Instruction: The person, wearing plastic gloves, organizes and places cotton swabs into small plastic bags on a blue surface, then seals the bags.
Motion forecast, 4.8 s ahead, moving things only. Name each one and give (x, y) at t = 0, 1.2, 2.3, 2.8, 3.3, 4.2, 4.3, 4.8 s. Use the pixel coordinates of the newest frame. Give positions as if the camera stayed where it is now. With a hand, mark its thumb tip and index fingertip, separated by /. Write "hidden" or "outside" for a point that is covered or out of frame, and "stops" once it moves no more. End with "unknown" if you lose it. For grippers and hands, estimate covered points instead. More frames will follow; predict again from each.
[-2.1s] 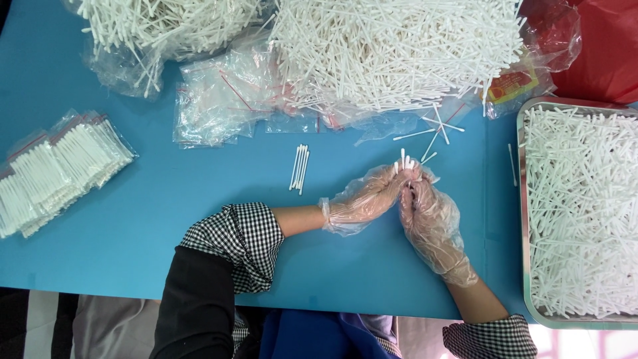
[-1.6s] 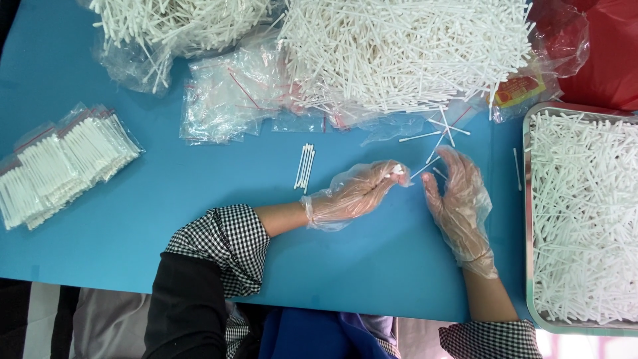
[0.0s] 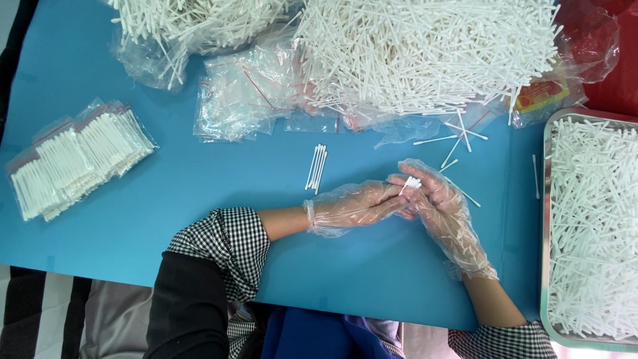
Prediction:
bundle of white cotton swabs: (410, 186) (397, 185) (390, 201) (350, 189) (329, 159) stops
left hand: (413, 204)/(414, 209) (401, 189)/(415, 189) (386, 208)/(387, 205) (340, 203)/(361, 171) (311, 197)/(315, 158) (401, 225)/(424, 185) (425, 207)/(442, 159) (439, 160)/(433, 146)
right hand: (405, 190)/(401, 164) (444, 181)/(450, 179) (399, 211)/(393, 201) (343, 226)/(328, 216) (319, 208)/(311, 191) (450, 191)/(470, 158) (463, 188)/(488, 154) (465, 150)/(468, 120)

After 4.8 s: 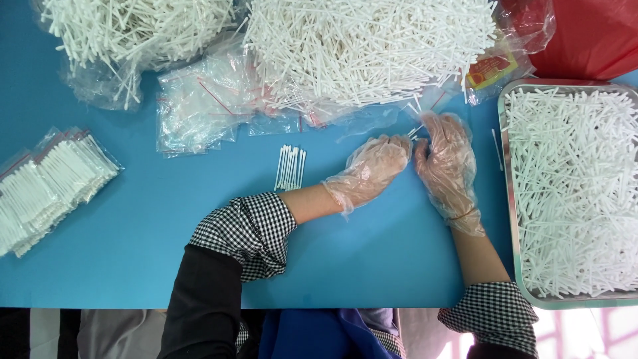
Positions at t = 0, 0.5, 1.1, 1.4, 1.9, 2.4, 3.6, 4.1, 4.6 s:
small bunch of white cotton swabs: (416, 130) (404, 148) (404, 157) (402, 142) (376, 148) (392, 179) (386, 182) (382, 189) (385, 187)
left hand: (404, 154)/(396, 141) (375, 154)/(372, 168) (364, 174)/(361, 184) (380, 154)/(389, 162) (383, 149)/(391, 147) (387, 186)/(397, 178) (376, 196)/(384, 189) (375, 200)/(380, 203) (378, 202)/(383, 203)
right hand: (423, 143)/(421, 113) (426, 148)/(420, 138) (413, 168)/(425, 167) (406, 159)/(408, 168) (377, 170)/(392, 160) (413, 164)/(421, 138) (380, 186)/(376, 166) stops

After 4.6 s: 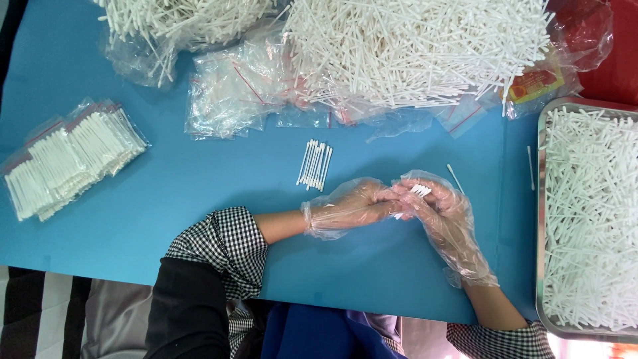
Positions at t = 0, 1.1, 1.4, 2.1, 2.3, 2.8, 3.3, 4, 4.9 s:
bundle of white cotton swabs: (315, 165) (310, 173) (313, 172) (336, 183) stops
small bunch of white cotton swabs: (416, 195) (320, 174) hidden hidden hidden hidden hidden hidden hidden
handful of loose cotton swabs: hidden hidden hidden hidden hidden (619, 183) outside outside (521, 173)
left hand: (406, 209)/(411, 212) (311, 216)/(294, 157) (321, 217)/(303, 162) (426, 251)/(451, 196) (534, 209)/(567, 176) (549, 170)/(560, 156) (583, 164)/(565, 166) (592, 179)/outside (489, 158)/(494, 136)
right hand: (409, 193)/(409, 176) (331, 175)/(326, 138) (329, 178)/(324, 142) (437, 218)/(449, 188) (543, 203)/(581, 171) (563, 178)/(599, 151) (608, 185)/(611, 173) outside (513, 189)/(520, 181)

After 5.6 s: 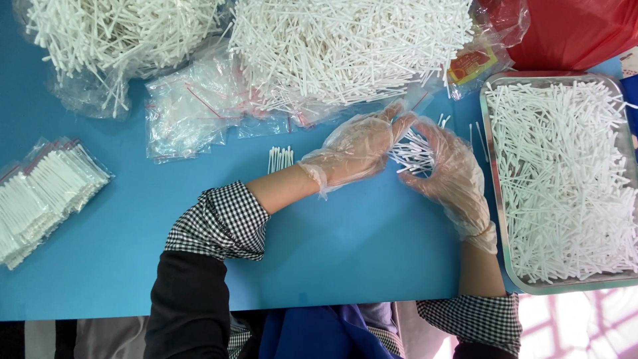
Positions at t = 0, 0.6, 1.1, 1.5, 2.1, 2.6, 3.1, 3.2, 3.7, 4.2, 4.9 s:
small bunch of white cotton swabs: hidden hidden (422, 167) (427, 157) (399, 160) (361, 144) (374, 174) (374, 175) (364, 179) (361, 172) (369, 186)
left hand: (387, 165)/(403, 122) (369, 200)/(376, 163) (373, 188)/(388, 158) (381, 182)/(391, 143) (405, 174)/(413, 162) (372, 146)/(376, 139) (370, 186)/(380, 177) (370, 189)/(381, 179) (370, 182)/(380, 175) (366, 174)/(376, 168) (365, 188)/(378, 188)
right hand: (399, 174)/(412, 123) (423, 149)/(432, 114) (414, 177)/(425, 159) (438, 179)/(452, 171) (396, 165)/(392, 172) (399, 163)/(385, 171) (375, 170)/(377, 174) (374, 174)/(377, 169) (395, 166)/(402, 151) (397, 165)/(398, 167) (380, 179)/(385, 147)

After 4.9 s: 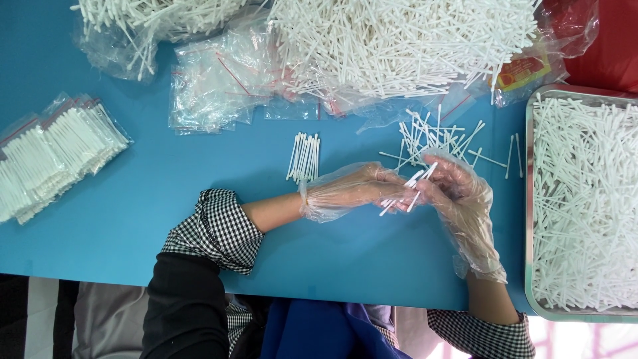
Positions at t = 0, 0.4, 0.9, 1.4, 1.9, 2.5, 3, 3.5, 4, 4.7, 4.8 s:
bundle of white cotton swabs: (304, 158) (304, 158) (304, 158) (304, 158) (304, 158) (297, 165) (290, 186) stops
small bunch of white cotton swabs: (407, 189) (407, 188) (396, 191) (393, 199) (341, 174) (309, 160) hidden hidden hidden hidden hidden
small clear zip bag: hidden hidden hidden hidden (233, 95) (233, 95) (233, 95) (240, 100) (232, 112) (226, 146) (232, 150)
left hand: (403, 191)/(415, 192) (402, 189)/(412, 191) (394, 201)/(405, 198) (387, 205)/(387, 216) (331, 184)/(341, 145) (295, 194)/(294, 158) (246, 145)/(208, 95) (244, 146)/(216, 109) (249, 142)/(210, 95) (259, 153)/(215, 110) (265, 157)/(226, 115)
right hand: (419, 183)/(431, 151) (413, 184)/(427, 163) (399, 199)/(405, 188) (400, 194)/(397, 176) (344, 223)/(331, 203) (303, 202)/(289, 182) (252, 115)/(265, 81) (266, 112)/(284, 94) (259, 119)/(265, 118) (228, 152)/(244, 139) (232, 144)/(242, 129)

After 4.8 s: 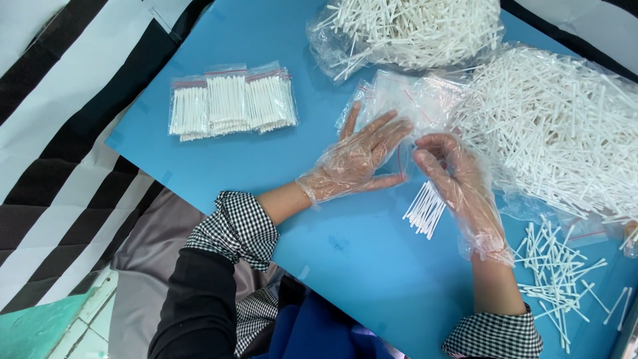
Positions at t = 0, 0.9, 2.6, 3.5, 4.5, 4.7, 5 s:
bundle of white cotton swabs: (426, 208) (432, 208) (426, 247) (423, 239) (452, 208) stops
small clear zip bag: (383, 156) (382, 170) (378, 172) (378, 172) (385, 177) (388, 176) (414, 201)
left hand: (407, 175)/(411, 127) (389, 201)/(418, 152) (406, 223)/(425, 230) (419, 217)/(424, 218) (391, 211)/(408, 150) (399, 212)/(404, 161) (424, 230)/(430, 180)
right hand: (412, 154)/(415, 145) (459, 216)/(417, 183) (436, 264)/(440, 245) (425, 238)/(422, 220) (452, 221)/(461, 202) (449, 220)/(458, 202) (448, 222)/(456, 203)

